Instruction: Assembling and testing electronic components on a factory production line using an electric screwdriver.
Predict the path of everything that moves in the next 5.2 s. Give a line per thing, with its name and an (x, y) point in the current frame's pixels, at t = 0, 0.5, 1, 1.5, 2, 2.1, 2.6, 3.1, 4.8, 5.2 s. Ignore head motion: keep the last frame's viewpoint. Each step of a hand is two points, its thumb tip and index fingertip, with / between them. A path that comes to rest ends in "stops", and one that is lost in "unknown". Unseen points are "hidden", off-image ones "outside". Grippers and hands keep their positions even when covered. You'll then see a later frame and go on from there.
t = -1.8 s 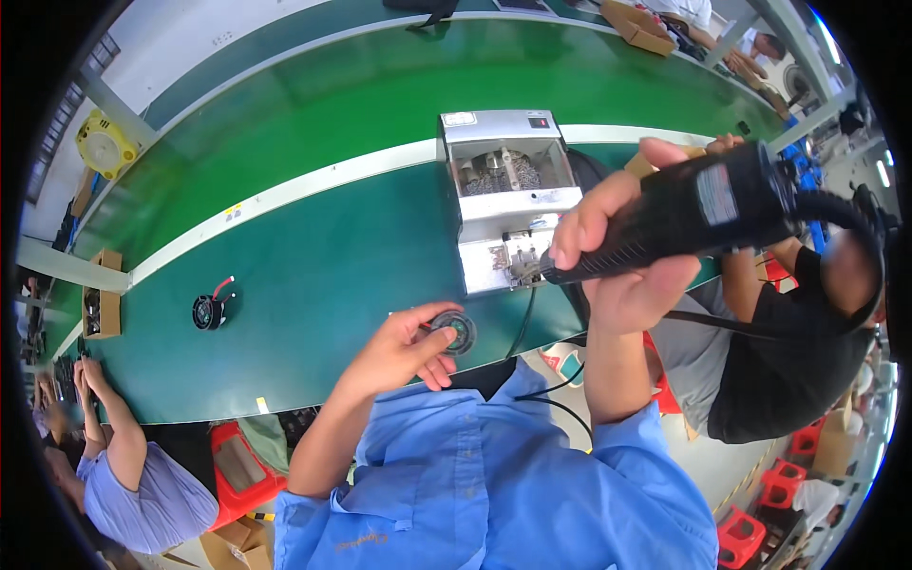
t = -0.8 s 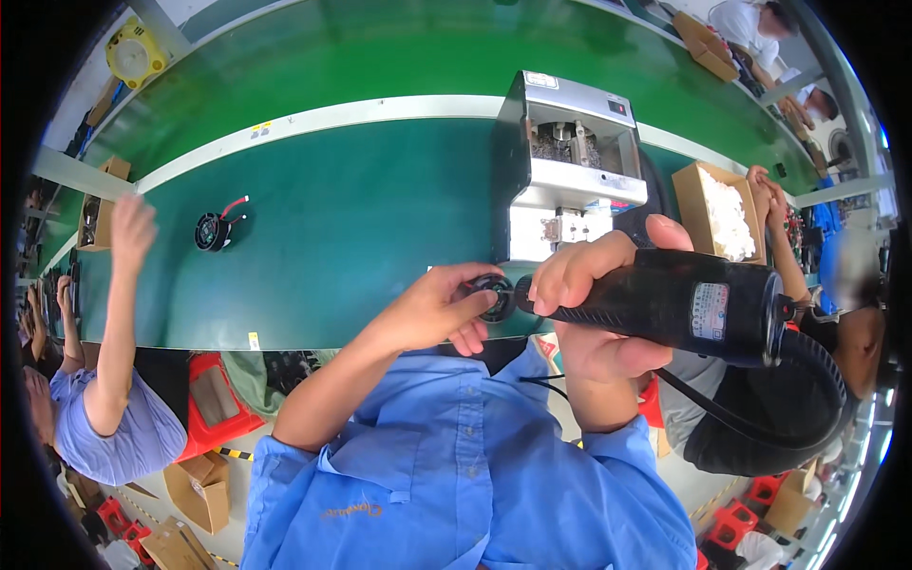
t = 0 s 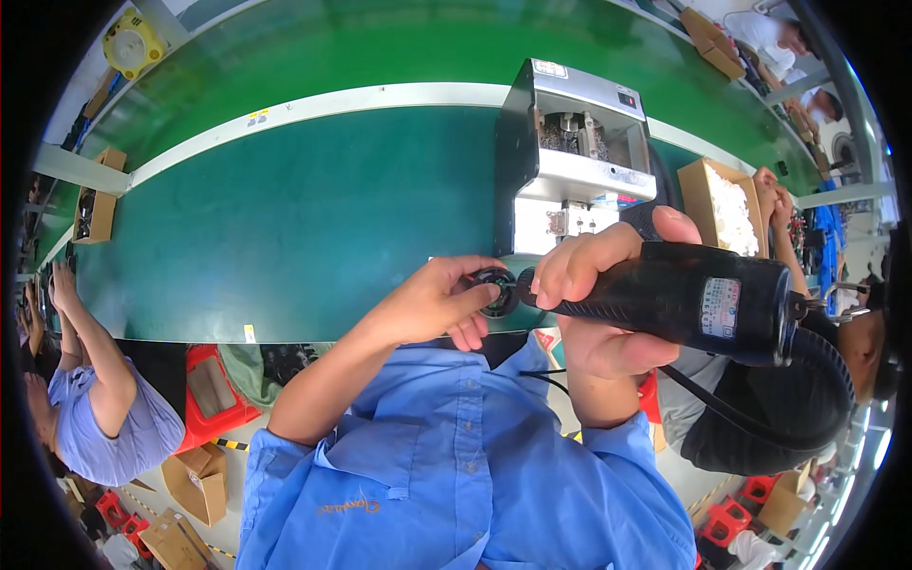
black electric screwdriver: (670, 296) (646, 293) (724, 289) (735, 181) (708, 294) (700, 302) (653, 300) (616, 283) (615, 248) (673, 282)
round black component with red wires: (493, 292) (489, 293) (446, 297) (447, 265) (441, 269) (453, 282) (462, 290) (459, 291) (460, 297) (328, 261)
left hand: (495, 290)/(506, 278) (492, 290)/(504, 282) (446, 299)/(465, 273) (425, 247)/(431, 205) (462, 289)/(446, 235) (471, 301)/(457, 250) (473, 303)/(476, 276) (468, 297)/(479, 273) (466, 305)/(476, 286) (331, 275)/(315, 239)
right hand: (674, 382)/(667, 191) (648, 385)/(624, 211) (753, 364)/(730, 195) (762, 242)/(702, 108) (746, 392)/(720, 195) (732, 405)/(711, 200) (666, 406)/(643, 180) (630, 396)/(597, 166) (678, 319)/(601, 150) (692, 351)/(702, 184)

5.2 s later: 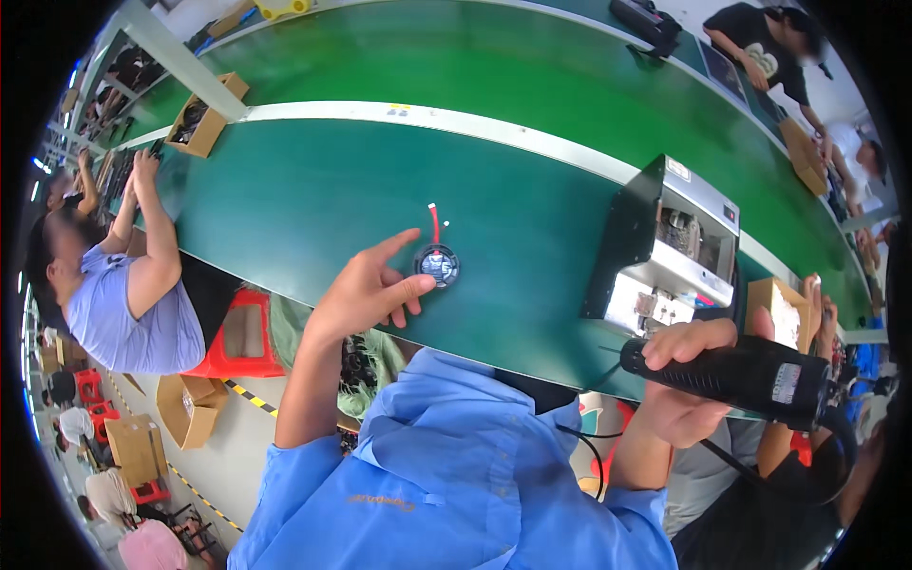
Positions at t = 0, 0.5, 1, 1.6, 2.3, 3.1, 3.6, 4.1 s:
black electric screwdriver: (727, 375) (741, 355) (736, 348) (750, 427) (723, 506) (771, 367) (809, 326) (797, 279)
round black component with red wires: (439, 266) (433, 265) (384, 232) (235, 189) (259, 179) stops
left hand: (433, 279)/(423, 241) (458, 287)/(430, 235) (397, 246)/(376, 200) (245, 189)/(218, 165) (515, 183)/(522, 144) (456, 166)/(469, 177) (452, 158)/(463, 169) (457, 158)/(473, 168)
right hand: (728, 430)/(769, 302) (716, 357)/(774, 299) (715, 357)/(757, 294) (700, 476)/(753, 372) (734, 567)/outside (734, 370)/(769, 285) (747, 313)/(790, 240) (738, 259)/(766, 245)

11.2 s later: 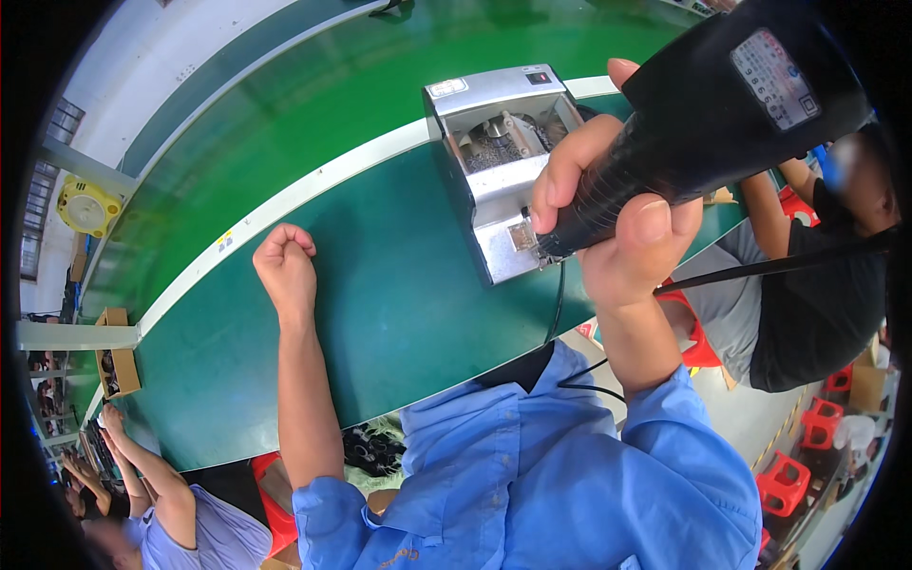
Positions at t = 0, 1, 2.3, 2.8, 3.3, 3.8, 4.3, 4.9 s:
black electric screwdriver: (684, 128) (669, 122) (575, 257) (565, 239) (600, 224) (599, 206) (564, 188) (679, 141)
left hand: (293, 246)/(308, 245) (292, 245)/(308, 244) (311, 245)/(325, 239) (306, 250)/(317, 249) (308, 241)/(322, 238) (314, 238)/(329, 232) (307, 249)/(322, 253) (304, 245)/(319, 250)
right hand: (673, 214)/(608, 64) (626, 208)/(586, 74) (583, 323)/(576, 127) (620, 316)/(530, 127) (650, 271)/(575, 103) (627, 253)/(569, 128) (505, 277)/(506, 186) (634, 193)/(618, 128)

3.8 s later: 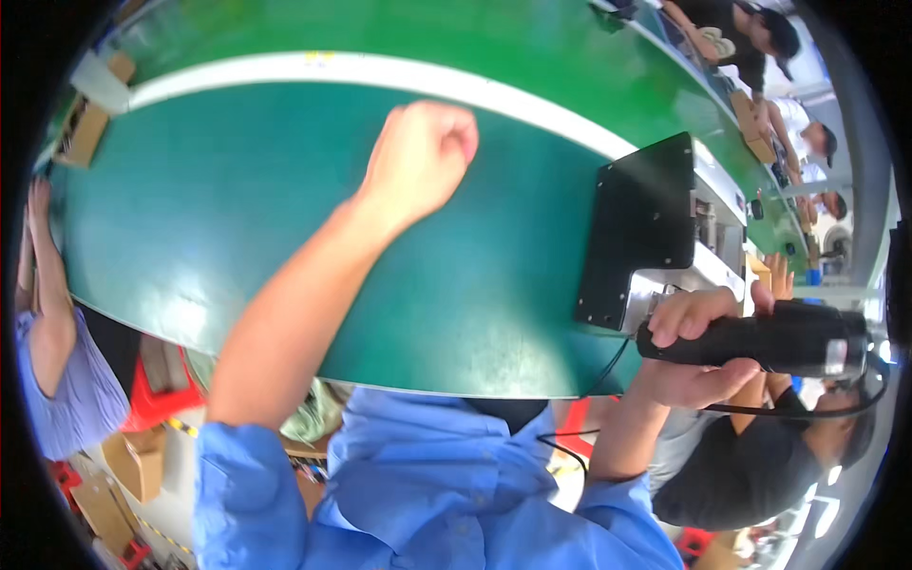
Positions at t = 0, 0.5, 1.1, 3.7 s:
black electric screwdriver: (755, 339) (736, 308) (799, 330) (812, 359)
left hand: (435, 145)/(457, 153) (411, 149)/(426, 166) (410, 141)/(426, 160) (413, 141)/(431, 159)
right hand: (762, 382)/(763, 273) (677, 345)/(713, 276) (769, 343)/(778, 295) (764, 369)/(788, 321)

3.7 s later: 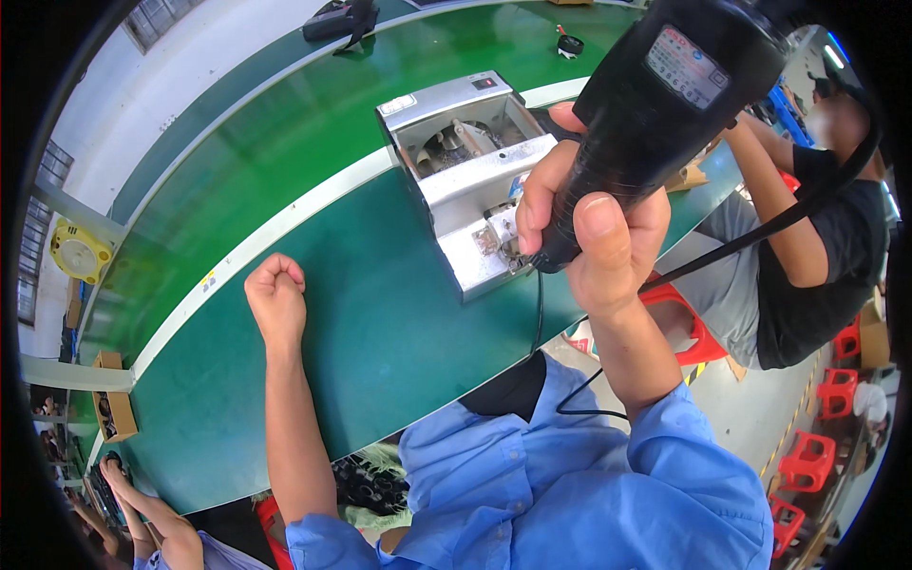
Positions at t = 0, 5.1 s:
black electric screwdriver: (648, 114) (598, 130)
right hand: (574, 203)/(566, 122) (572, 177)/(535, 95)

